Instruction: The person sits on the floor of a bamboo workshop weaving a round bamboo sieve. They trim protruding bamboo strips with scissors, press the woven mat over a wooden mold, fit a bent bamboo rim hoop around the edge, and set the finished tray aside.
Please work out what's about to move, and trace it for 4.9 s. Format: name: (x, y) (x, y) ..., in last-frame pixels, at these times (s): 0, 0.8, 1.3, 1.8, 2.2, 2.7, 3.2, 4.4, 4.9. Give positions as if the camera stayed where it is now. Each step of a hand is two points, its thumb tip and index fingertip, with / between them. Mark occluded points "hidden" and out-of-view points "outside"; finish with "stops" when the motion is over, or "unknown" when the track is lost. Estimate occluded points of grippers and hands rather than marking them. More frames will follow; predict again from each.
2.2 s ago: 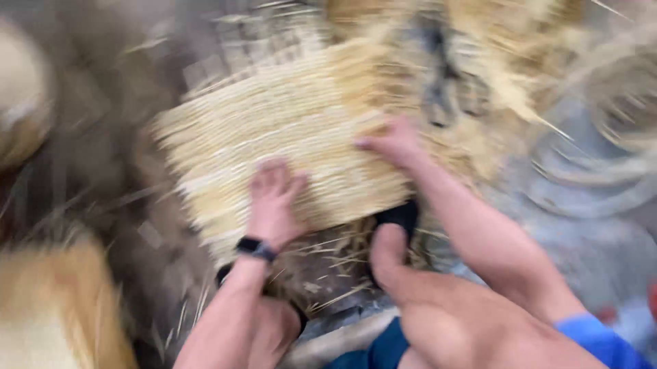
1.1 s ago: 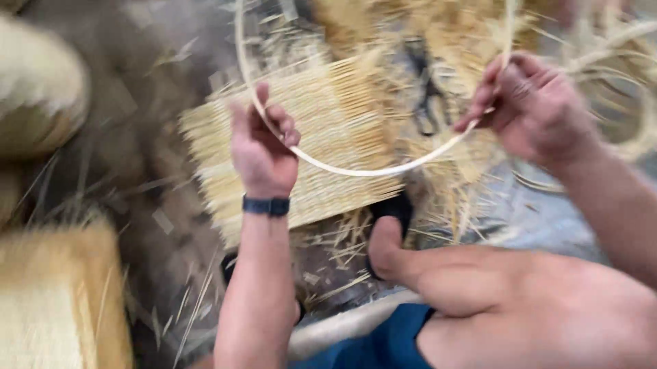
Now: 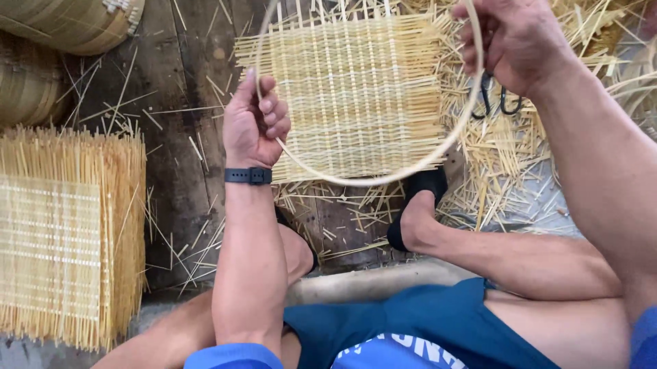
woven bamboo mat (sieve body): (339, 97) (339, 97) (339, 97) (339, 97) (339, 97) (339, 97) (341, 94) (345, 104) (340, 126)
bamboo rim hoop: (368, 62) (354, 71) (344, 104) (340, 106) (343, 102) (339, 108) (348, 104) (349, 118) (341, 134)
left hand: (245, 72)/(266, 85) (239, 79)/(260, 87) (273, 115)/(267, 111) (270, 119)/(263, 115) (272, 116)/(264, 115) (270, 120)/(265, 118) (324, 34)/(314, 39) (331, 39)/(334, 40) (329, 52)/(322, 51)
right hand: outside/(459, 18) (460, 28)/(448, 61) (415, 92)/(417, 71) (408, 98)/(417, 94) (409, 95)/(417, 89) (409, 104)/(415, 99) (339, 181)/(329, 130) (342, 101)/(341, 87) (364, 48)/(359, 46)

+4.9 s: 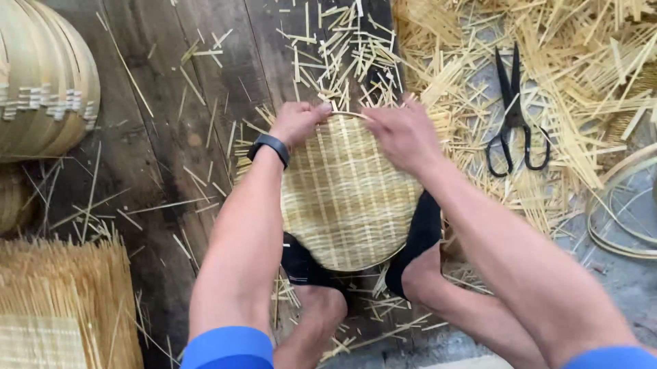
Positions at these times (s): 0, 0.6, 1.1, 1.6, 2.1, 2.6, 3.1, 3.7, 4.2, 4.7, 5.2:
woven bamboo mat (sieve body): (347, 190) (347, 191) (345, 192) (348, 185) (346, 180) (367, 183) (352, 189) (361, 199) (350, 197) (356, 189) (361, 194)
bamboo rim hoop: (349, 192) (347, 193) (345, 191) (348, 186) (346, 180) (367, 185) (352, 189) (361, 201) (349, 197) (356, 189) (361, 194)
round dark wooden mold: hidden hidden hidden hidden hidden (369, 185) (357, 182) (366, 201) (351, 197) (356, 188) (362, 195)
black scissors: (514, 115) (514, 115) (514, 115) (514, 115) (514, 115) (514, 115) (514, 115) (514, 115) (505, 118) (456, 180) (432, 146)
left hand: (329, 103)/(321, 99) (305, 97)/(310, 111) (263, 131)/(269, 145) (239, 186)/(242, 202) (247, 165)/(257, 167) (250, 172)/(277, 159) (364, 192)/(297, 187) (350, 208)/(314, 169) (385, 208)/(353, 169) (395, 202)/(367, 158) (395, 204)/(367, 159)
right hand: (369, 114)/(363, 109) (362, 109)/(358, 114) (374, 123)/(374, 103) (586, 258)/(581, 233) (417, 184)/(426, 185) (484, 168)/(449, 165) (369, 183)/(348, 134) (408, 184)/(416, 151) (499, 163)/(528, 144) (455, 206)/(483, 196) (454, 160)/(475, 156)

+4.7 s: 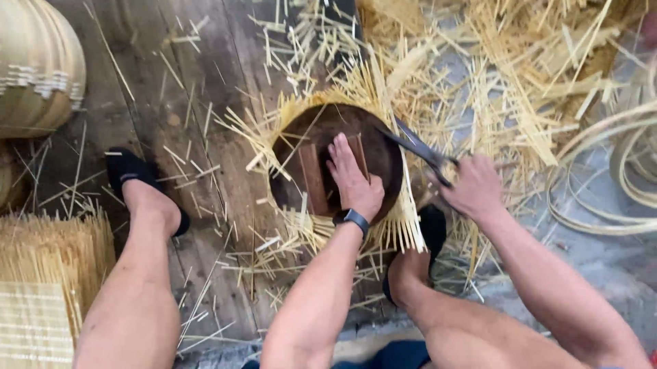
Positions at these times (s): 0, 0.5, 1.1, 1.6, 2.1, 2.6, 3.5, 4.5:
black scissors: (431, 157) (406, 129) (423, 129) (428, 120) (426, 117) (428, 129) (402, 125) (415, 125)
left hand: (374, 178)/(341, 138) (374, 180)/(341, 139) (359, 196)/(355, 146) (356, 199)/(365, 159) (345, 208)/(367, 179) (368, 207)/(348, 175) (370, 194)/(321, 155) (349, 211)/(350, 168)
right hand: (432, 179)/(458, 168) (428, 139)/(445, 132) (448, 132)/(459, 134) (451, 120)/(460, 129) (448, 122)/(459, 124) (447, 130)/(465, 133) (433, 125)/(445, 131) (437, 126)/(450, 128)

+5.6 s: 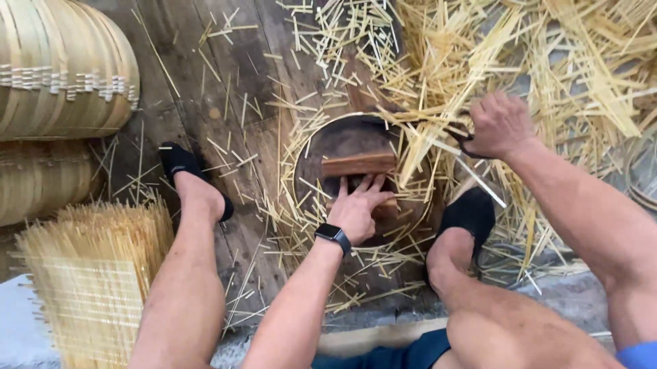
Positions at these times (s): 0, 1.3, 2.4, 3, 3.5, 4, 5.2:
woven bamboo mat (sieve body): (363, 180) (371, 186) (366, 188) (373, 187) (366, 192) (367, 191) (367, 159)
bamboo rim hoop: (363, 180) (371, 186) (366, 188) (373, 187) (366, 192) (367, 191) (367, 159)
round dark wooden mold: (362, 181) (371, 186) (366, 188) (373, 189) (366, 192) (367, 191) (367, 160)
black scissors: (452, 128) (446, 144) (465, 106) (506, 93) stops
left hand: (365, 217)/(390, 194) (389, 179)/(377, 157) (406, 218)/(399, 189) (397, 142)/(385, 131) (316, 155)/(308, 153) (295, 177)/(292, 188) (348, 234)/(347, 235)
right hand: (469, 129)/(481, 117) (464, 166)/(483, 143) (488, 121)/(505, 124) (427, 185)/(436, 182) (419, 195)/(436, 194) (423, 193)/(438, 191) (438, 171)/(448, 165)

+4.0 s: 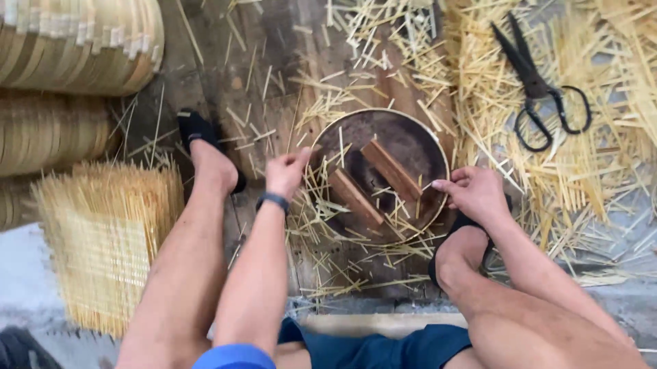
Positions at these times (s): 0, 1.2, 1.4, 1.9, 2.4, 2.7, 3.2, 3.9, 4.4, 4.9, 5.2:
woven bamboo mat (sieve body): (378, 176) (382, 145) (379, 145) (366, 154) (386, 90) (316, 125) (321, 137) hidden hidden hidden hidden
bamboo rim hoop: (378, 176) (382, 145) (379, 145) (366, 154) (386, 90) (313, 124) (321, 137) hidden hidden hidden hidden
round dark wooden mold: (378, 176) (382, 148) (376, 151) (366, 158) (386, 122) (423, 191) (448, 217) (382, 143) (346, 151) stops
woven bamboo mat: hidden hidden hidden hidden hidden hidden (104, 277) (104, 277) (116, 252) (93, 264) (109, 248)
left hand: (306, 156)/(302, 166) (353, 218)/(352, 218) (313, 160)/(314, 153) (304, 182)/(322, 188) (342, 128)/(341, 108) (242, 117)/(265, 114) (322, 189)/(334, 191) (192, 230)/(145, 213) (196, 261)/(140, 264) (151, 262)/(143, 257) (204, 245)/(170, 238)
right hand: (435, 184)/(449, 183) (452, 163)/(463, 158) (445, 140)/(449, 135) (339, 173)/(353, 149) (375, 152)/(383, 138) (459, 200)/(456, 160) (480, 219)/(468, 200) (473, 146)/(444, 141) (437, 201)/(431, 207) (443, 172)/(435, 178) (437, 175)/(430, 180)

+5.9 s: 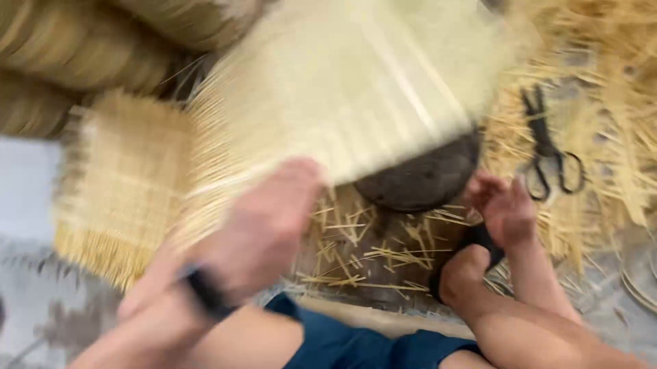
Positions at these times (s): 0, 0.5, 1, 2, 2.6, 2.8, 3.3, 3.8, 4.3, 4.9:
woven bamboo mat: (344, 97) (430, 156) (425, 148) (413, 145) (415, 154) stops
bamboo rim hoop: hidden hidden hidden hidden outside outside (570, 146) (497, 152) (414, 153) (408, 165)
left hand: (296, 199)/(309, 172) (381, 184)/(364, 155) (382, 190)/(372, 144) (384, 218)/(405, 177) (389, 224)/(405, 176) (394, 220)/(402, 173) (399, 124)/(429, 129) (357, 134)/(366, 159) (334, 151)/(335, 138) (343, 166)/(338, 158)
right hand: (518, 177)/(487, 180) (488, 178)/(493, 164) (489, 173)/(496, 156) (516, 178)/(524, 177) (646, 298)/(650, 293) outside outside outside (491, 165)/(494, 148) (472, 174)/(480, 170)

